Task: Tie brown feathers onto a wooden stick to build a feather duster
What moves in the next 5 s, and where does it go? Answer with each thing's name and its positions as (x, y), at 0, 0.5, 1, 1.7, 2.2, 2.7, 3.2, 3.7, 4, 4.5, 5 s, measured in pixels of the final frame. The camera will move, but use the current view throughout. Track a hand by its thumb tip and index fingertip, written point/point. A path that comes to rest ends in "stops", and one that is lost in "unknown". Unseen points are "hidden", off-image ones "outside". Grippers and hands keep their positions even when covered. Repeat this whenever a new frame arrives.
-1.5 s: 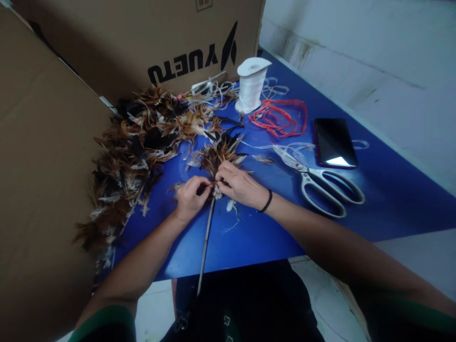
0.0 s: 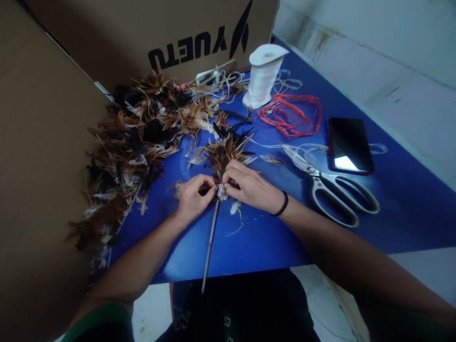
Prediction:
right hand: (226, 185)/(226, 186) (229, 184)/(228, 185) (229, 184)/(225, 185) (231, 183)/(229, 185) (232, 185)/(225, 182) (228, 184)/(226, 184) (231, 180)/(229, 182) (224, 181)/(229, 179) (224, 179)/(224, 176) (226, 181)/(229, 182) (228, 186)/(223, 189)

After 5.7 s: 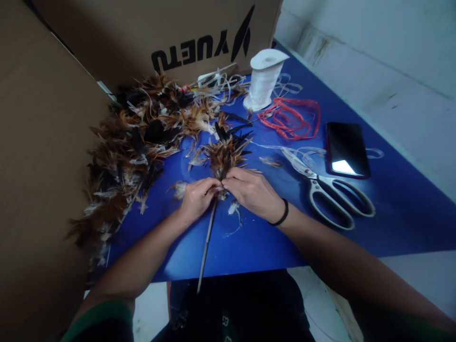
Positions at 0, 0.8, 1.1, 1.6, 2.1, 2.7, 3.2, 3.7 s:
left hand: (219, 187)/(221, 188) (221, 189)/(214, 187) (216, 188)/(217, 190) (215, 188)/(218, 192) (214, 186)/(216, 184) (212, 186)/(209, 181) (208, 185)/(208, 178) (215, 185)/(211, 183)
right hand: (226, 184)/(223, 189) (226, 190)/(225, 194) (227, 182)/(217, 180) (225, 180)/(219, 178) (225, 180)/(222, 174) (233, 183)/(225, 180) (237, 184)/(227, 184) (232, 181)/(225, 181)

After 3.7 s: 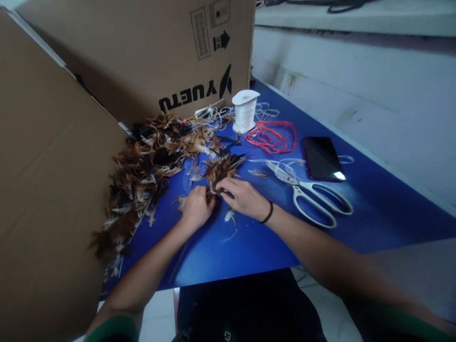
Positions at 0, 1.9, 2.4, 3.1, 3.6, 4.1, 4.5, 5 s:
wooden stick with bundled feathers: (214, 189) (200, 197) (199, 195) (197, 192) (192, 191) (196, 195) (198, 194) (200, 192)
long dark brown feather: hidden hidden hidden (176, 155) (177, 193) (194, 186) hidden hidden
right hand: (224, 191)/(218, 192) (190, 168)/(191, 159) (149, 219)/(149, 225) (191, 165)/(199, 159) (198, 198)/(193, 198) (194, 196)/(202, 195) (198, 196)/(202, 198) (203, 194)/(204, 197)

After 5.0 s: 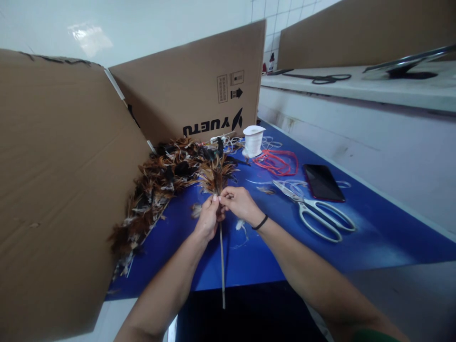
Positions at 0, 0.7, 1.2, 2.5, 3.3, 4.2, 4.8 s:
wooden stick with bundled feathers: (217, 197) (217, 197) (225, 204) (236, 213) (236, 210) (218, 200) (221, 199)
golden brown feather tuft: hidden hidden hidden hidden (209, 175) (217, 209) (239, 184)
left hand: (220, 194)/(221, 202) (222, 195)/(221, 202) (229, 201)/(228, 209) (241, 209)/(239, 218) (239, 208)/(238, 217) (221, 200)/(219, 203) (224, 196)/(225, 200)
right hand: (220, 199)/(220, 201) (222, 196)/(220, 197) (221, 169)/(219, 167) (215, 184)/(209, 185) (211, 171)/(204, 162) (229, 204)/(224, 205) (225, 192)/(229, 197)

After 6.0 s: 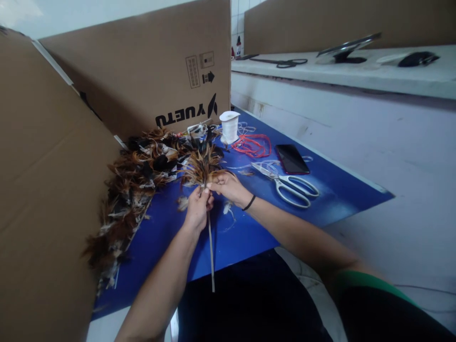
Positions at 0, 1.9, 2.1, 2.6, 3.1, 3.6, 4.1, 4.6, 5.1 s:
wooden stick with bundled feathers: (205, 186) (177, 180) (177, 178) (188, 182) (196, 181) (198, 185) (199, 184) (197, 183) (193, 184)
small white and brown feather: (228, 207) hidden hidden (217, 187) (202, 174) (199, 178) hidden hidden hidden
left hand: (214, 187)/(211, 191) (183, 176)/(180, 181) (183, 176)/(181, 182) (193, 180)/(191, 184) (202, 183)/(200, 187) (204, 184)/(202, 188) (203, 185)/(200, 186) (204, 183)/(202, 188) (197, 182)/(196, 187)
right hand: (207, 184)/(213, 190) (198, 175)/(198, 173) (205, 167)/(205, 169) (220, 192)/(225, 189) (206, 165)/(199, 169) (204, 175)/(199, 181) (205, 175)/(199, 181) (201, 177)/(197, 180) (204, 195)/(208, 197)

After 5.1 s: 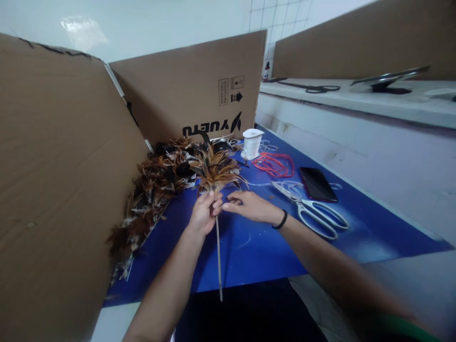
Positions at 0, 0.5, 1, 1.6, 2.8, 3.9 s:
wooden stick with bundled feathers: (214, 193) (226, 195) (228, 199) (227, 199) (191, 184) (211, 190)
left hand: (219, 191)/(216, 196) (227, 198)/(224, 199) (223, 196)/(230, 198) (233, 200)/(228, 208) (194, 180)/(200, 184) (214, 189)/(218, 192)
right hand: (223, 205)/(226, 208) (218, 192)/(213, 195) (220, 194)/(221, 200) (217, 192)/(220, 201) (217, 181)/(209, 182) (242, 176)/(242, 171)

